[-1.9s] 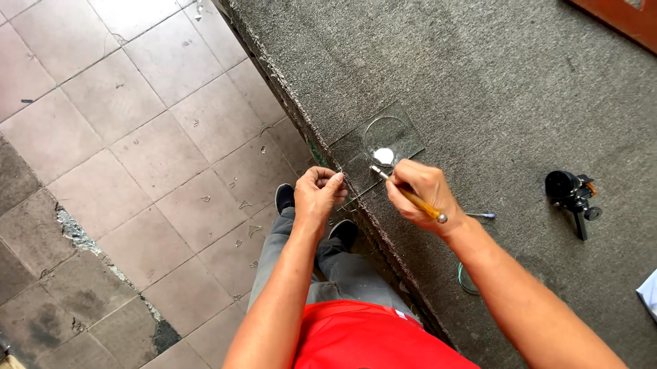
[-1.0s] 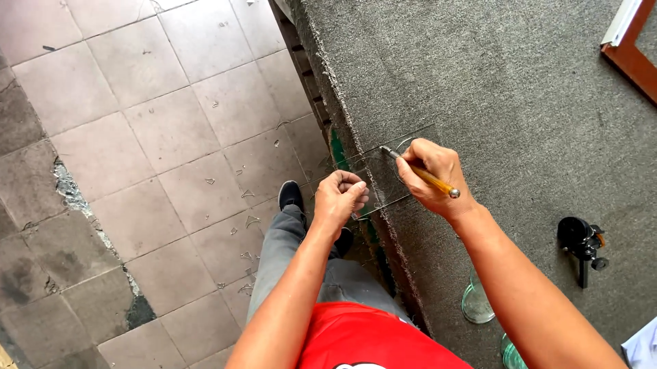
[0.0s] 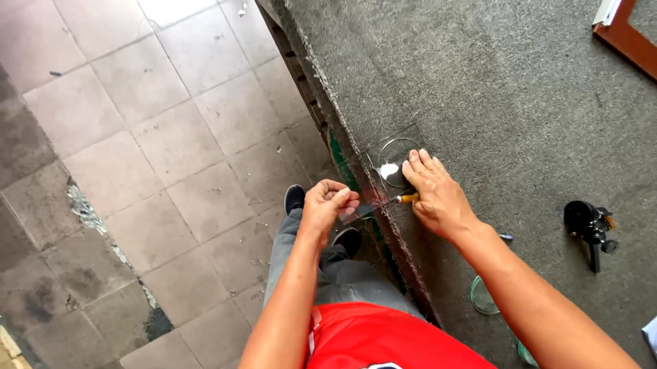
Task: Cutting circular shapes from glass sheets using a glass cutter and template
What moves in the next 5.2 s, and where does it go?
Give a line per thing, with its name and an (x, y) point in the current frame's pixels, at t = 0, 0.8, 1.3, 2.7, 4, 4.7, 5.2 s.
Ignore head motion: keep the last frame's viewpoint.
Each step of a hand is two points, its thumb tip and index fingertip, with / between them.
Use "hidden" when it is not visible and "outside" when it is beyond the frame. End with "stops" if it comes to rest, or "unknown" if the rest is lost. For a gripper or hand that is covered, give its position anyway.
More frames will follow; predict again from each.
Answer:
yellow-handled glass cutter: (409, 199) (468, 285) (486, 343) hidden outside outside outside
clear glass piece with scored circle: (359, 190) (416, 283) (432, 229) hidden outside outside outside
left hand: (348, 190)/(348, 190) (416, 270)/(417, 257) (415, 238)/(400, 233) (447, 214)/(436, 176) outside outside outside
right hand: (425, 199)/(405, 167) (441, 277)/(438, 281) (494, 331)/(473, 320) (378, 215)/(404, 185) outside outside outside

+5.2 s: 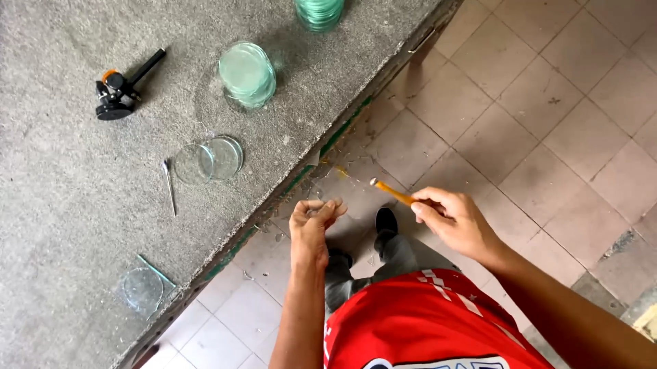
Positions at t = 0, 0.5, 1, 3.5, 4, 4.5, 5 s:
yellow-handled glass cutter: (404, 198) (409, 189) (400, 186) (182, 220) (136, 254) (122, 258) (104, 263)
clear glass piece with scored circle: (335, 192) (335, 181) (354, 201) (193, 251) hidden hidden hidden
clear glass piece with scored circle: (143, 288) (143, 288) (143, 288) (143, 288) (143, 288) (139, 300) (137, 301)
small stack of glass discs: (222, 157) (222, 157) (222, 157) (222, 239) (217, 169) stops
left hand: (336, 201)/(324, 203) (345, 194)/(336, 195) (349, 204)/(340, 203) (230, 282)/(184, 291) (221, 326)/(222, 325) (167, 305)/(183, 317) (149, 298)/(170, 319)
right hand: (418, 207)/(410, 205) (418, 208)/(416, 199) (394, 179)/(380, 197) (209, 274)/(218, 267) (146, 264)/(154, 256) (124, 273)/(124, 271) (106, 282)/(110, 276)

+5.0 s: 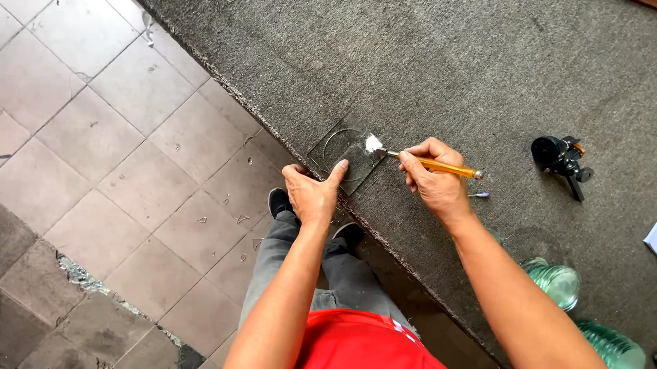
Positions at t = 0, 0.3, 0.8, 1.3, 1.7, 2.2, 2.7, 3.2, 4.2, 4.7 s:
yellow-handled glass cutter: (431, 164) (422, 169) (418, 171) (420, 187) (389, 135) (383, 132) (424, 131) (367, 174) outside outside
clear glass piece with scored circle: (347, 156) (345, 154) (345, 154) (344, 158) (339, 156) (338, 155) (339, 164) (332, 183) outside outside
left hand: (346, 164)/(303, 170) (345, 165)/(303, 170) (345, 166)/(302, 170) (344, 166)/(301, 169) (344, 167)/(301, 169) (343, 167)/(303, 169) (341, 169)/(299, 171) (320, 182)/(311, 187) (395, 311)/(386, 305) (401, 363)/(393, 356)
right hand: (402, 153)/(403, 154) (398, 158)/(397, 157) (396, 163)/(398, 159) (396, 178)/(410, 183) (366, 131)/(373, 132) (360, 126)/(372, 129) (406, 125)/(394, 128) (363, 184)/(363, 168) outside outside

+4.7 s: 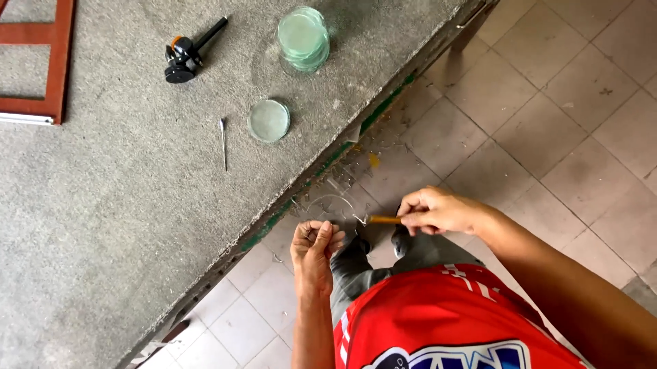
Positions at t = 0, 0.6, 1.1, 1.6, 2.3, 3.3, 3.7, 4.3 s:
yellow-handled glass cutter: (392, 219) (400, 194) (400, 182) (402, 171) (420, 170) (445, 156) (455, 165) (391, 159)
clear glass piece with scored circle: (331, 214) (364, 216) (358, 202) (361, 190) (391, 192) (392, 147) (396, 157) (311, 152)
left hand: (326, 222)/(324, 227) (360, 225)/(354, 227) (357, 212)/(350, 209) (361, 202)/(355, 200) (398, 206)/(392, 198) (398, 160)/(390, 154) (391, 161)/(387, 157) (311, 162)/(308, 169)
right hand: (403, 221)/(403, 226) (412, 196)/(412, 200) (410, 183)/(408, 187) (412, 170)/(415, 179) (412, 184)/(420, 189) (461, 161)/(464, 157) (469, 171)/(466, 166) (396, 167)/(398, 164)

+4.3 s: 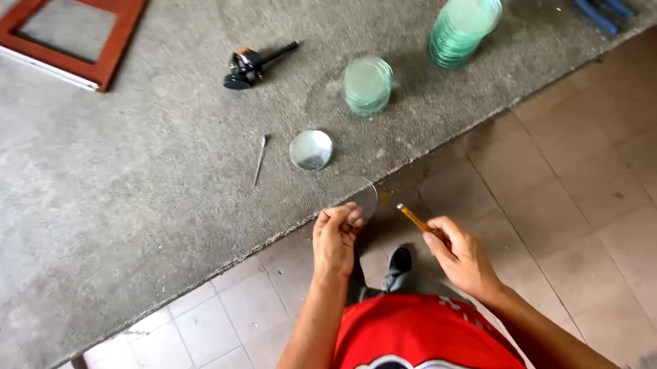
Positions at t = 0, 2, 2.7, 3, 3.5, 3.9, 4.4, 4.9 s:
yellow-handled glass cutter: (420, 223) (269, 97) stops
clear glass piece with scored circle: (351, 201) (298, 202) (296, 202) (297, 203) (297, 202) (298, 204) (299, 206) (306, 212)
blue-handled pliers: (604, 12) (517, 133) (336, 245) (339, 243) (341, 242) (346, 245) (334, 249) (443, 221)
left hand: (348, 211)/(344, 217) (291, 211)/(283, 211) (294, 210)/(265, 195) (294, 208)/(265, 194) (295, 207)/(265, 193) (295, 208)/(266, 194) (296, 208)/(266, 195) (296, 211)/(279, 204)
right hand: (430, 241)/(431, 236) (504, 177)/(509, 177) (354, 271)/(349, 263) (359, 265)/(357, 264) (358, 261)/(357, 261) (358, 268)/(357, 261) (353, 272)/(345, 267) (433, 249)/(431, 239)

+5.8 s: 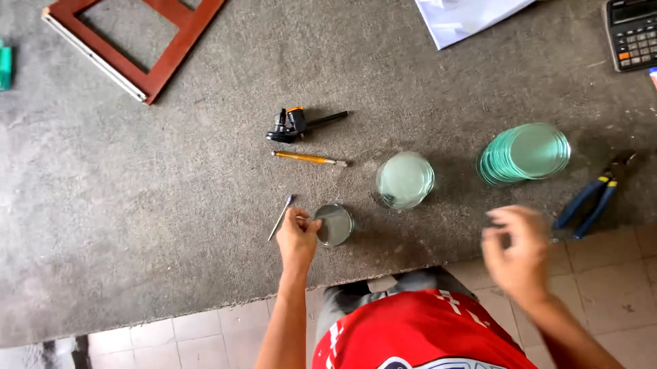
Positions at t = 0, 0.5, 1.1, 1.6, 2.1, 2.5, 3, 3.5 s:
small stack of glass discs: (335, 225) (329, 224) (340, 229) (397, 179) (400, 182) (392, 185) (408, 188) (422, 186)
left hand: (319, 223)/(308, 218) (315, 229)/(311, 219) (297, 220)/(306, 219) (358, 184)/(366, 191) (356, 160)/(363, 181) (360, 157)/(370, 179) (408, 221)/(407, 155) (411, 203)/(413, 164)
right hand: (491, 229)/(493, 214) (340, 250)/(314, 212) (350, 246)/(340, 208) (390, 204)/(399, 148) (396, 147)/(416, 153) (385, 154)/(407, 161) (414, 175)/(418, 159) (421, 185)/(420, 157)

